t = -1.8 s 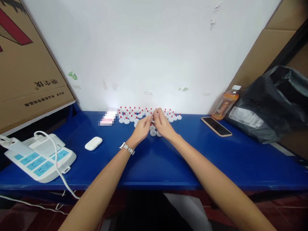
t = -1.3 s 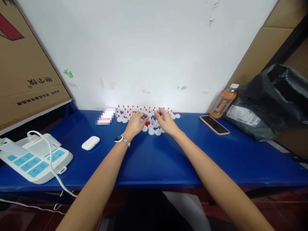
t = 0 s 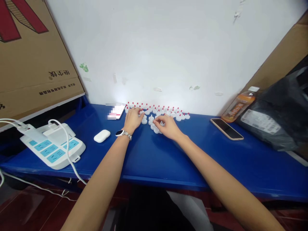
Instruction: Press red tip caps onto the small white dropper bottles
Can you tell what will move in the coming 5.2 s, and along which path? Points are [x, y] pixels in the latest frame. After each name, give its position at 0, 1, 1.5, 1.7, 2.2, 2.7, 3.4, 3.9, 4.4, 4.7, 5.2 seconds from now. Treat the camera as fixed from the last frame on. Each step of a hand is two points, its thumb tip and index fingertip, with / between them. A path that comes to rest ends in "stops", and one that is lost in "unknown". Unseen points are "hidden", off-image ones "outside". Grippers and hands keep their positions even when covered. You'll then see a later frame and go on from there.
small white dropper bottle: [155, 123] [162, 113] [166, 111] [166, 113] [164, 111] hidden hidden hidden hidden hidden hidden
left hand: [144, 113]/[143, 112] [163, 114]/[161, 119] [159, 114]/[157, 116] [158, 114]/[156, 113] [155, 115]/[153, 119] [154, 116]/[153, 118] [154, 115]/[154, 118] [164, 118]/[160, 122] [161, 114]/[157, 121] [160, 112]/[157, 120] [161, 109]/[159, 119]
right hand: [154, 122]/[154, 126] [164, 111]/[163, 116] [166, 111]/[165, 111] [165, 113]/[165, 113] [165, 110]/[164, 110] [162, 110]/[162, 111] [168, 105]/[165, 105] [165, 108]/[161, 109] [162, 112]/[161, 119] [162, 113]/[162, 117] [161, 114]/[160, 116]

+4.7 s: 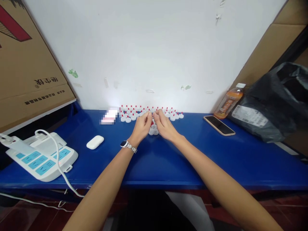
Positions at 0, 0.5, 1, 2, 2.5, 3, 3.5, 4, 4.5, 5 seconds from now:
small white dropper bottle: [153, 116] [153, 116] [160, 114] [145, 115] hidden hidden hidden hidden hidden hidden
small white dropper bottle: hidden hidden hidden hidden [142, 109] [155, 112] [155, 117] [153, 115] [161, 113] [158, 116]
left hand: [152, 114]/[150, 122] [153, 111]/[153, 120] [153, 117]/[151, 119] [139, 117]/[139, 120] [137, 115]/[137, 119] [147, 112]/[149, 119] [152, 114]/[150, 121] [151, 109]/[149, 118] [148, 113]/[148, 116] [153, 127]/[152, 127]
right hand: [154, 115]/[155, 118] [153, 116]/[153, 118] [160, 114]/[159, 116] [146, 113]/[146, 114] [142, 109]/[142, 109] [157, 113]/[152, 110] [153, 120]/[150, 113] [151, 119]/[149, 115] [161, 113]/[160, 113] [157, 115]/[157, 117]

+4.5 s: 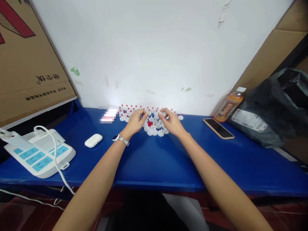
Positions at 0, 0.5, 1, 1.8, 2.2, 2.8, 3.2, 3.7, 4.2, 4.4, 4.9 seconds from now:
small white dropper bottle: [160, 114] [157, 117] [149, 125] hidden hidden hidden hidden hidden hidden hidden hidden
small white dropper bottle: hidden hidden hidden hidden hidden hidden [151, 111] [152, 106] [162, 112] [163, 116] [156, 120]
left hand: [147, 113]/[147, 117] [151, 127]/[150, 127] [146, 131]/[146, 132] [146, 131]/[143, 127] [148, 131]/[145, 127] [146, 127]/[137, 126] [141, 120]/[137, 124] [144, 118]/[140, 123] [163, 117]/[160, 121] [163, 121]/[160, 124] [155, 117]/[151, 123]
right hand: [160, 114]/[159, 114] [155, 116]/[156, 118] [150, 125]/[149, 128] [158, 126]/[156, 119] [165, 131]/[160, 126] [161, 123]/[162, 120] [150, 110]/[151, 110] [151, 105]/[149, 104] [165, 108]/[159, 109] [166, 110]/[160, 113] [156, 113]/[157, 121]

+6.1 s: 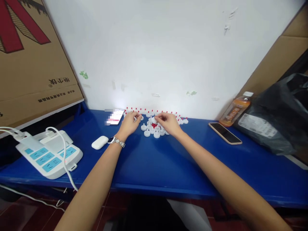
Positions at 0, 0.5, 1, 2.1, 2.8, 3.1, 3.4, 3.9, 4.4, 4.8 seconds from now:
small white dropper bottle: hidden [142, 117] [160, 118] [168, 115] [163, 138] stops
small white dropper bottle: hidden hidden hidden hidden hidden hidden [162, 115] [166, 108] [162, 120] [163, 118]
left hand: [142, 116]/[141, 119] [138, 118]/[137, 116] [149, 116]/[149, 117] [147, 110]/[147, 119] [152, 118]/[150, 121] [153, 119]/[151, 122] [152, 121]/[152, 124] [155, 118]/[154, 123] [161, 124]/[162, 128] [163, 120]/[162, 125]
right hand: [156, 118]/[155, 119] [142, 118]/[143, 118] [159, 119]/[158, 118] [168, 115]/[166, 114] [163, 138]/[163, 138] [163, 126]/[162, 126] [161, 114]/[163, 114] [165, 107]/[164, 108] [161, 116]/[160, 121] [164, 114]/[162, 118]

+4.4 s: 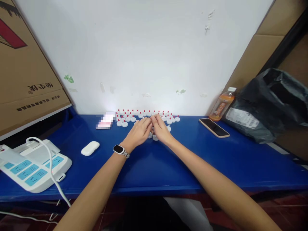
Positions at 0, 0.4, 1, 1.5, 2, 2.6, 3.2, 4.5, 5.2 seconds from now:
small white dropper bottle: [153, 120] [153, 118] [158, 115] [164, 115] [166, 120] hidden hidden hidden hidden
small white dropper bottle: hidden hidden hidden hidden hidden [160, 117] [154, 119] [151, 120] [156, 123]
left hand: [152, 125]/[153, 128] [153, 120]/[153, 126] [143, 111]/[142, 117] [146, 120]/[146, 123] [150, 123]/[149, 127] [149, 122]/[148, 126] [149, 120]/[150, 118] [150, 114]/[145, 125] [149, 115]/[147, 121]
right hand: [151, 117]/[150, 122] [153, 114]/[153, 118] [158, 114]/[157, 116] [164, 114]/[163, 115] [166, 119]/[164, 119] [159, 118]/[161, 116] [153, 122]/[155, 117] [151, 121]/[148, 119] [154, 119]/[158, 125]

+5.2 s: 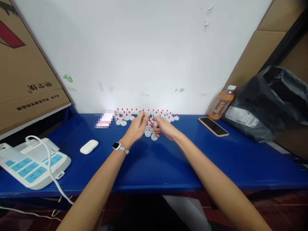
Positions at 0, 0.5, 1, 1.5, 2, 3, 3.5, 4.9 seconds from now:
small white dropper bottle: [154, 123] [158, 118] [161, 118] [160, 133] hidden hidden hidden hidden
small white dropper bottle: hidden hidden hidden hidden [158, 114] [152, 120] [155, 121] [164, 128]
left hand: [147, 114]/[145, 121] [134, 108]/[133, 120] [147, 119]/[147, 118] [146, 122]/[146, 124] [148, 123]/[148, 126] [151, 121]/[151, 124] [156, 126]/[153, 132] [156, 129]/[153, 129]
right hand: [152, 118]/[155, 124] [155, 114]/[156, 121] [159, 116]/[160, 118] [161, 134]/[160, 133] [157, 114]/[159, 113] [151, 124]/[149, 119] [155, 114]/[154, 120] [165, 130]/[165, 130]

